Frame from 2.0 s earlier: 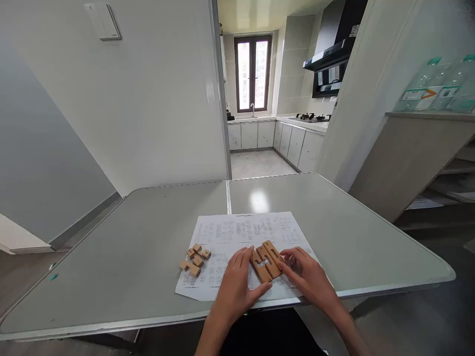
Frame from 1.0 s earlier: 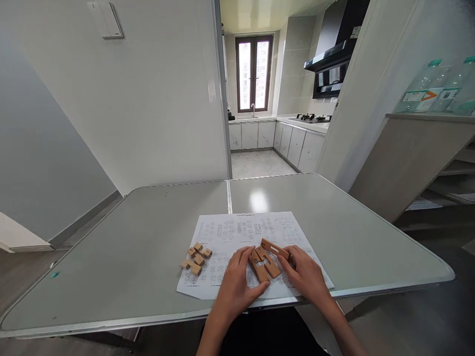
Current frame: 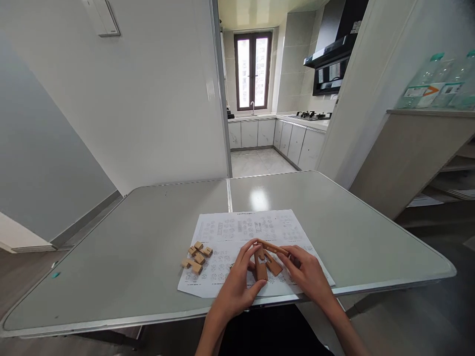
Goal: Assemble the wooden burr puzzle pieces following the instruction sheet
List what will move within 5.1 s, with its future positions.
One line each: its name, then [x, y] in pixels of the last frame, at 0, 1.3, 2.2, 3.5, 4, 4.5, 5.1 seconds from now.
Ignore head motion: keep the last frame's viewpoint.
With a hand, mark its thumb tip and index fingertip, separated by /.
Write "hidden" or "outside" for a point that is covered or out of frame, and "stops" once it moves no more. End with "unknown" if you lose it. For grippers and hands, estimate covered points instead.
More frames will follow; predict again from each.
wooden puzzle piece with a closed slot: [272, 247] [273, 247] [272, 249] [270, 250] [266, 259] stops
left hand: [264, 284]/[263, 246] [266, 286]/[276, 264] [263, 273]/[271, 264] [272, 286]/[270, 285] [271, 280]/[270, 283] [269, 277]/[269, 279] [267, 276]/[268, 278]
right hand: [280, 254]/[276, 252] [283, 253]/[276, 247] [282, 256]/[274, 251] [282, 257]/[278, 256] [279, 264]/[275, 266] stops

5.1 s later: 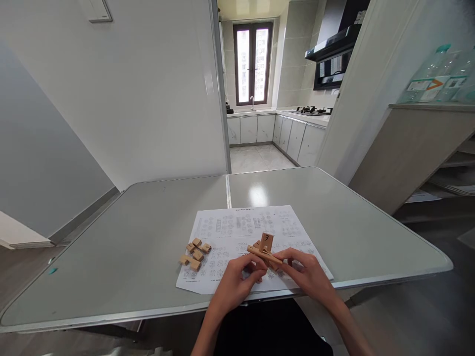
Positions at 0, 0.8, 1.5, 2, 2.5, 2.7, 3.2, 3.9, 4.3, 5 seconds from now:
wooden puzzle piece with a closed slot: [265, 256] [265, 256] [264, 256] [265, 259] [267, 260] [267, 261] [267, 261] [254, 246] [248, 241] [246, 240]
notched wooden puzzle piece marked 3: [263, 253] [263, 254] [262, 254] [264, 255] [267, 256] [267, 257] [267, 256] [253, 245] [247, 241] [246, 239]
notched wooden puzzle piece: [268, 257] [268, 257] [268, 257] [268, 257] [268, 257] [268, 257] [268, 257] [268, 257] [268, 255] [280, 243]
left hand: [265, 271]/[266, 273] [265, 269]/[266, 273] [265, 266]/[267, 272] [268, 270]/[272, 271] [271, 277]/[276, 277] [271, 276]/[277, 275] [270, 274]/[276, 272] [256, 256]/[261, 252] [252, 250]/[255, 245] [250, 249]/[252, 246]
right hand: [277, 261]/[272, 261] [277, 261]/[273, 262] [277, 261]/[273, 266] [275, 263]/[273, 262] [276, 265]/[270, 262] [276, 264]/[270, 261] [276, 266]/[269, 261] [274, 261]/[270, 250] [271, 261]/[274, 257] [291, 245]/[288, 244]

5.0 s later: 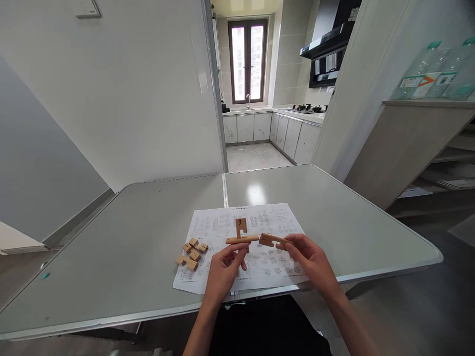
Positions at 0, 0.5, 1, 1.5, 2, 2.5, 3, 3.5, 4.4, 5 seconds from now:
wooden puzzle piece with a closed slot: [243, 239] [251, 247] [258, 255] [257, 256] [258, 257] [258, 256] [255, 250] [252, 252] [266, 265] [271, 270]
notched wooden puzzle piece marked 3: [242, 238] [252, 245] [259, 251] [258, 251] [259, 252] [258, 251] [258, 250] [257, 251] [266, 259] [271, 263]
notched wooden puzzle piece: [274, 242] [282, 253] [278, 263] [278, 267] [277, 265] [277, 264] [278, 257] [278, 258] [271, 264] [268, 269]
left hand: [246, 249]/[249, 245] [254, 258]/[257, 257] [261, 267]/[265, 267] [260, 269]/[265, 268] [261, 269]/[265, 272] [263, 268]/[263, 273] [259, 263]/[245, 266] [259, 265]/[252, 240] [264, 275]/[257, 238] [270, 283]/[262, 240]
right hand: [287, 243]/[284, 242] [288, 250]/[284, 249] [286, 254]/[281, 254] [284, 255]/[278, 255] [286, 255]/[282, 254] [285, 254]/[281, 254] [282, 254]/[281, 256] [282, 254]/[281, 256] [277, 263]/[274, 263] [278, 262]/[278, 265]

